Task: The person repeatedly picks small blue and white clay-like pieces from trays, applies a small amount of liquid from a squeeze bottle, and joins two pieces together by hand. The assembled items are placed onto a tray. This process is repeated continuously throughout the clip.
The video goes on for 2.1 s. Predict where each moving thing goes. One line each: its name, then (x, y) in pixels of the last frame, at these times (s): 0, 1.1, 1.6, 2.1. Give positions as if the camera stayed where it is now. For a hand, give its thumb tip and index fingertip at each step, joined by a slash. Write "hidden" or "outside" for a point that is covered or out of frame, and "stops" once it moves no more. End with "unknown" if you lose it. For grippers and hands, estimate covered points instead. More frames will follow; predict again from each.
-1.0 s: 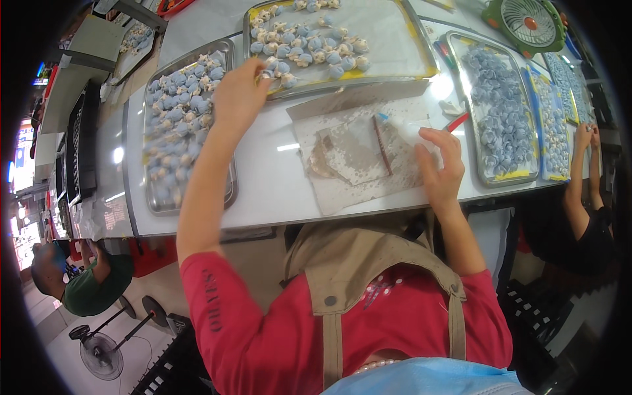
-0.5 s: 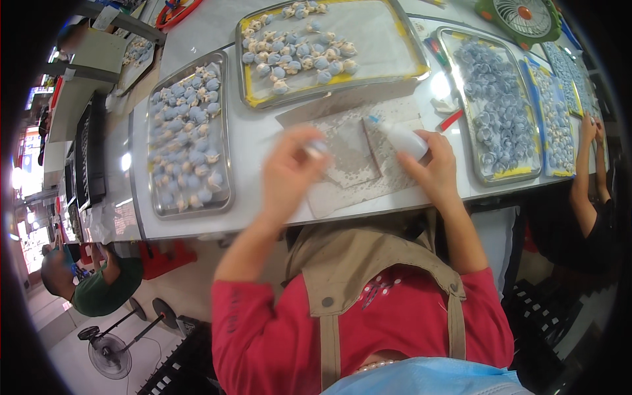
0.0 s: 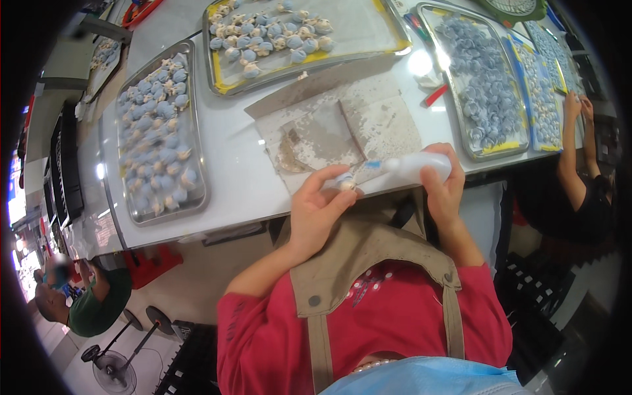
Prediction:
small blue and white clay figure: (346, 183) (343, 189) (341, 187) (330, 184)
white squeeze bottle with blue nozzle: (419, 167) (416, 191) (417, 181) (383, 125)
left hand: (350, 195)/(345, 168) (349, 199)/(343, 173) (345, 196)/(341, 172) (332, 193)/(328, 171)
right hand: (420, 167)/(425, 153) (403, 194)/(421, 179) (405, 181)/(420, 166) (428, 99)/(433, 95)

